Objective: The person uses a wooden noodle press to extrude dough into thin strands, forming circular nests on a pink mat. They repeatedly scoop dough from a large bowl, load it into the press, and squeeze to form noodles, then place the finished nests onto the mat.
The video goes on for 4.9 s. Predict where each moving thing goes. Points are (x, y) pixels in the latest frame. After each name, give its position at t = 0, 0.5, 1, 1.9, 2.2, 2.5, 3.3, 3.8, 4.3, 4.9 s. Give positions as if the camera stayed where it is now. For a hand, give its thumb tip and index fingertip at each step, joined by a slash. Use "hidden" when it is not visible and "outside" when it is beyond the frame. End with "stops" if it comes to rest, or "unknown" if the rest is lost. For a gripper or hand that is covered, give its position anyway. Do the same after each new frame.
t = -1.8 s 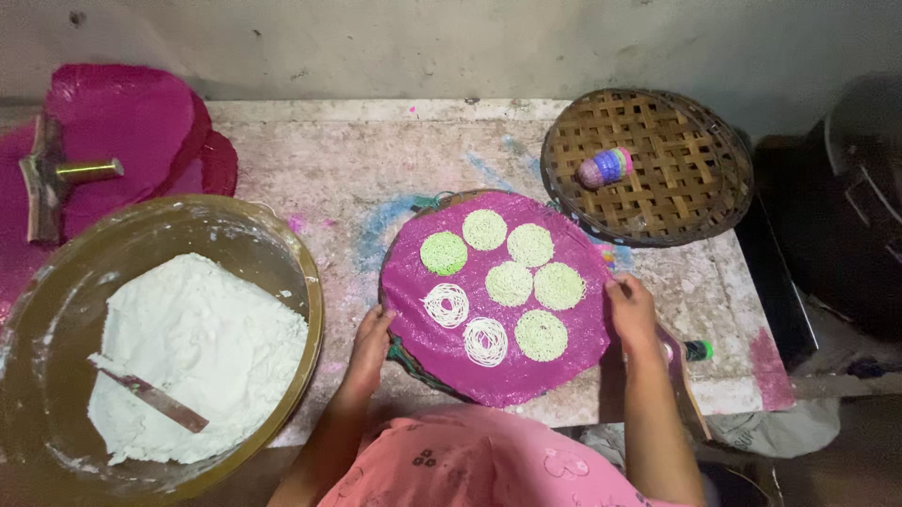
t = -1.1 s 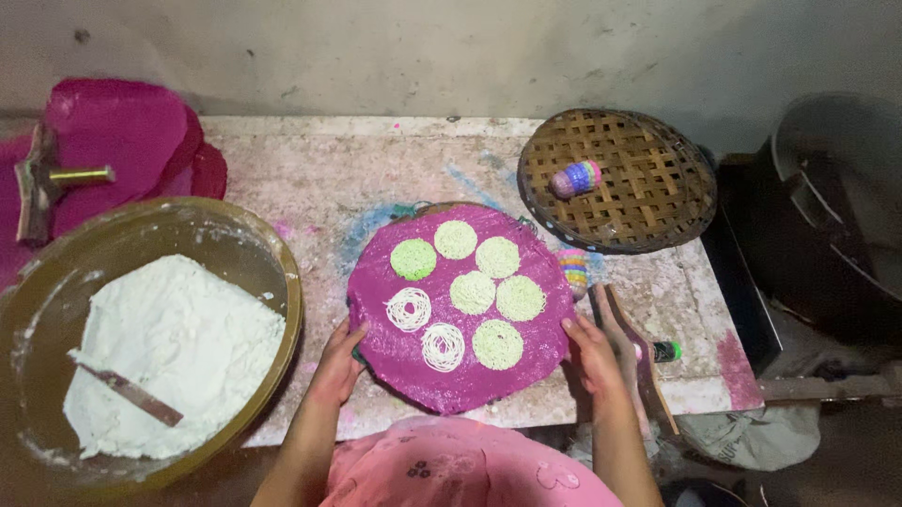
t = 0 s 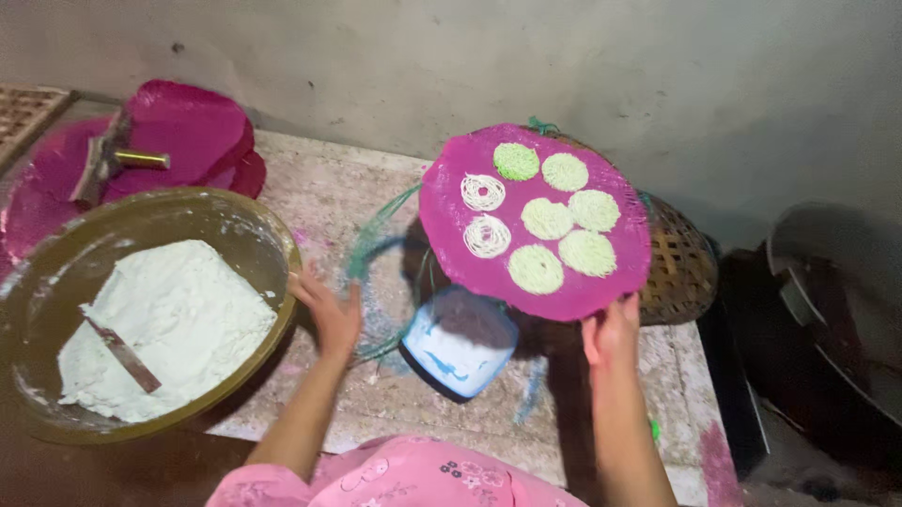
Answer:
tray with pink mat of green and white noodle nests: (536, 221) (433, 225) (422, 222) stops
small orange cup: hidden hidden hidden hidden hidden (401, 258) (409, 275) stops
small pink cup: hidden hidden hidden (590, 308) (446, 273) (426, 265) (468, 179) (483, 188) stops
stack of purple, blue and pink cups: (578, 241) (578, 241) (578, 241) (578, 241) (578, 241) (578, 241) (578, 241) (562, 235) (518, 307) (524, 318)
round woven bamboo tray: (668, 261) (668, 261) (668, 261) (668, 261) (668, 261) (668, 261) (668, 261) (668, 261) (668, 261) (596, 219)
left hand: (361, 270)/(297, 253) (399, 337)/(399, 340) (352, 330)/(369, 315) (212, 379)/(261, 350) (171, 332)/(221, 312) (180, 338)/(227, 320) (191, 326)/(215, 308) (187, 319)/(214, 300) (191, 309)/(222, 290) (176, 315)/(210, 296)
right hand: (607, 282)/(623, 261) (478, 240)/(483, 229) (541, 285)/(543, 259) (563, 304)/(607, 281) (433, 287)/(450, 263) (408, 281)/(425, 244) (451, 183)/(478, 162) (546, 222)/(590, 197) (500, 316)/(526, 284) (620, 259)/(634, 252)

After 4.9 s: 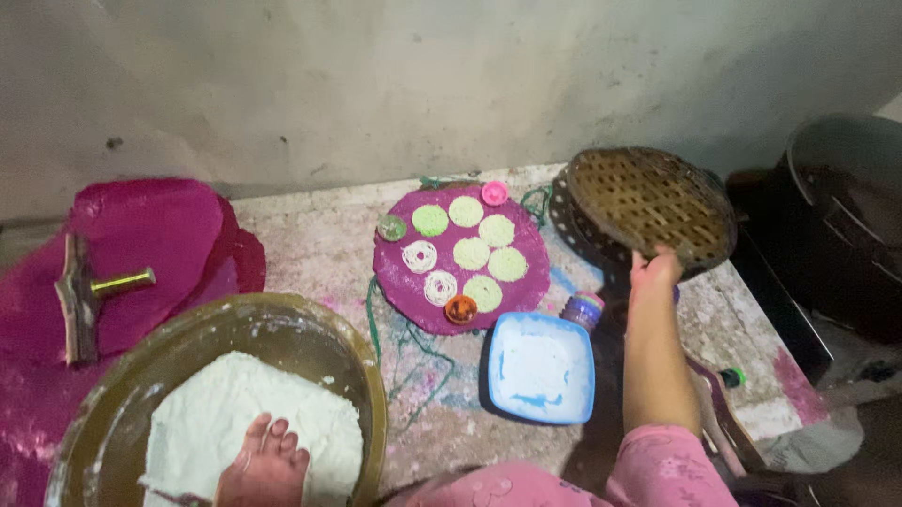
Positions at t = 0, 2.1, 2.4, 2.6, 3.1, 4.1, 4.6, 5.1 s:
round woven bamboo tray: (651, 204) (531, 336) (531, 336) (531, 336) (531, 336) (537, 364) (550, 368) (550, 368)
round pink mesh mat: (134, 253) (109, 249) (87, 235) (95, 224) (494, 306) (538, 360) (552, 362) (552, 362)
wooden noodle press with white plunger: (716, 411) (716, 411) (716, 411) (716, 411) (716, 411) (709, 377) (567, 403) (540, 388)
left hand: (244, 444)/(268, 407) (158, 255)/(159, 257) (59, 201)/(35, 221) (60, 149)/(72, 174) (559, 355)/(566, 336) (475, 418)/(424, 386) (437, 341)/(486, 345) (418, 348)/(449, 362)

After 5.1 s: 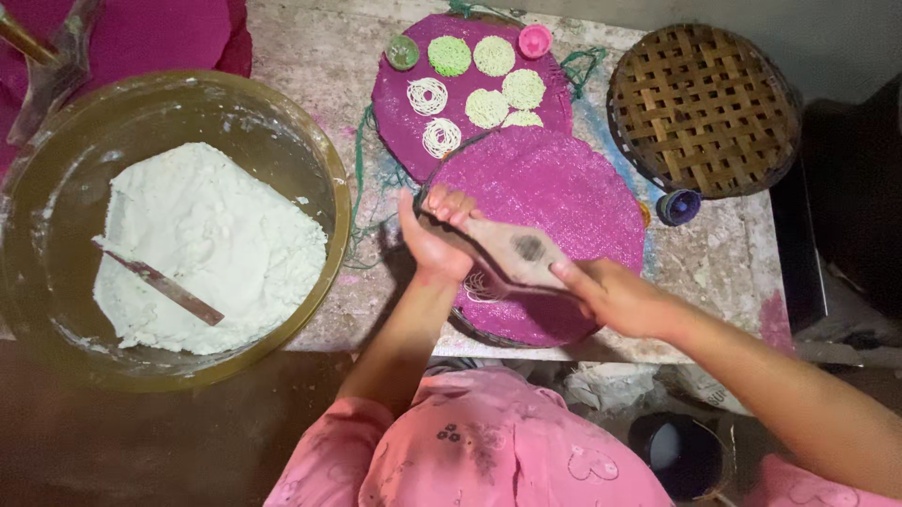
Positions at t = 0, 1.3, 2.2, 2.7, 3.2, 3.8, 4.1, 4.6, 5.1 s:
wooden noodle press with white plunger: (516, 255) (547, 211) (479, 206) (491, 192) (509, 189) (506, 185) (476, 387) (228, 323) (277, 296)
left hand: (399, 184)/(428, 208) (463, 270)/(452, 221) (382, 141)/(391, 167) (395, 133)/(405, 157) (439, 179)/(468, 194) (493, 228)/(488, 183) (492, 402)/(511, 391) (285, 358)/(327, 318) (310, 316)/(316, 309)
right hand: (553, 265)/(576, 307) (582, 234)/(576, 258) (516, 205)/(526, 227) (530, 193)/(539, 216) (553, 196)/(560, 228) (546, 225)/(550, 214) (545, 374)/(544, 282) (506, 280)/(510, 246) (457, 254)/(453, 204)

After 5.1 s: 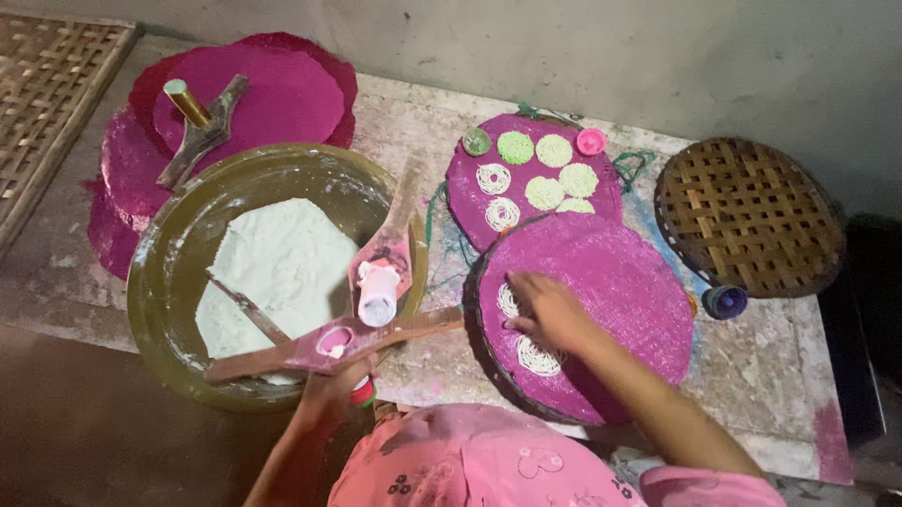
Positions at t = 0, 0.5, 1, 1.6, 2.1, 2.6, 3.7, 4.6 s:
wooden noodle press with white plunger: (345, 338) (319, 304) (169, 313) (167, 302) (165, 309) (198, 278) (203, 256) (227, 283)
flat dough knife: (251, 311) (251, 311) hidden hidden (259, 286) (252, 279) (246, 260) (236, 284)
white noodle nest: (510, 300) (443, 283) (159, 315) (155, 308) (153, 312) hidden hidden hidden
left hand: (367, 360)/(372, 354) (340, 301)/(320, 279) (203, 298)/(168, 273) (193, 288)/(150, 265) (198, 296)/(149, 274) (217, 279)/(178, 246) (226, 263)/(210, 233) (244, 286)/(240, 261)
right hand: (509, 320)/(509, 273) (478, 287)/(459, 273) (288, 288)/(264, 280) (308, 220)/(310, 216) (298, 294)/(283, 280) (298, 271)/(284, 278) (301, 279)/(279, 254) (296, 282)/(266, 266)

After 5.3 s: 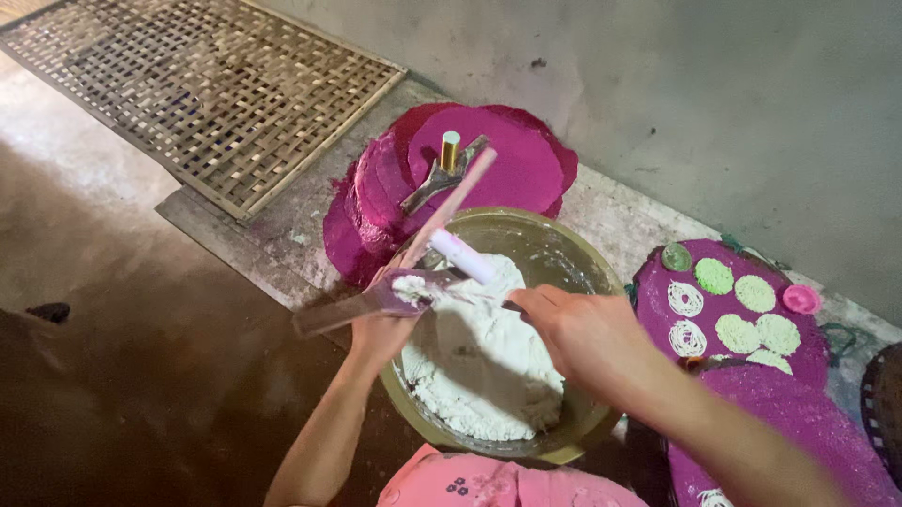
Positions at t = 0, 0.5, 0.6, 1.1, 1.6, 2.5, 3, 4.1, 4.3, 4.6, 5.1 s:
round woven bamboo tray: (768, 446) (768, 446) (768, 446) (768, 446) (768, 446) (738, 483) (813, 495) (813, 495) (813, 495) (813, 495) (773, 490)
round pink mesh mat: (772, 444) (772, 444) (772, 444) (772, 444) (772, 444) (756, 483) (823, 493) (823, 493) (823, 493) (823, 493) (782, 489)
wooden noodle press with white plunger: (409, 289) (422, 275) (431, 269) (470, 297) (645, 472) outside outside (781, 486) (796, 475) (786, 468) (803, 458)
flat dough knife: (468, 294) (478, 271) (469, 284) (458, 322) (448, 356) stops
left hand: (431, 300)/(433, 269) (449, 286)/(449, 257) (442, 277)/(437, 249) (467, 337)/(479, 321) (616, 484)/(619, 455) (647, 414)/(629, 366) (726, 389)/(795, 391) (688, 354)/(705, 361) (709, 348)/(732, 355) (697, 382)/(722, 413) (682, 451)/(670, 402)
right hand: (529, 326)/(506, 298) (521, 319)/(503, 287) (507, 320)/(490, 292) (543, 317)/(541, 256) outside outside outside outside outside outside outside

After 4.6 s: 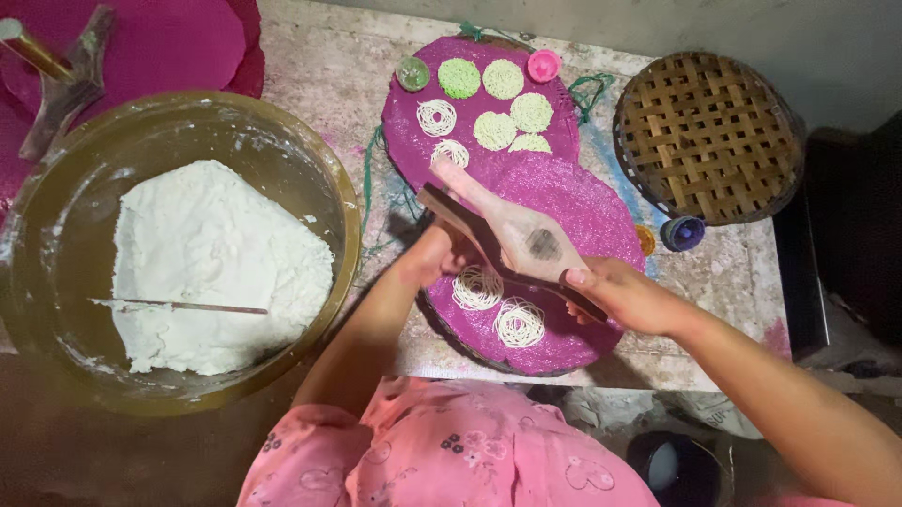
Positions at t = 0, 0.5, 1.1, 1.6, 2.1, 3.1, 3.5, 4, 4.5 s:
wooden noodle press with white plunger: (527, 246) (551, 227) (488, 202) (484, 200) (500, 188) (530, 167) (526, 162) (532, 147) (543, 136)
left hand: (459, 201)/(490, 218) (454, 274)/(443, 232) (377, 135)/(400, 142) (375, 131)/(400, 138) (420, 130)/(457, 139) (414, 79)/(446, 101) (419, 82)/(442, 105) (426, 73)/(453, 89) (484, 123)/(504, 147)
right hand: (570, 271)/(568, 302) (589, 257)/(570, 277) (530, 218)/(535, 261) (526, 211)/(536, 253) (542, 199)/(540, 229) (570, 178)/(565, 218) (559, 172)/(565, 208) (569, 160)/(571, 185) (578, 156)/(576, 183)

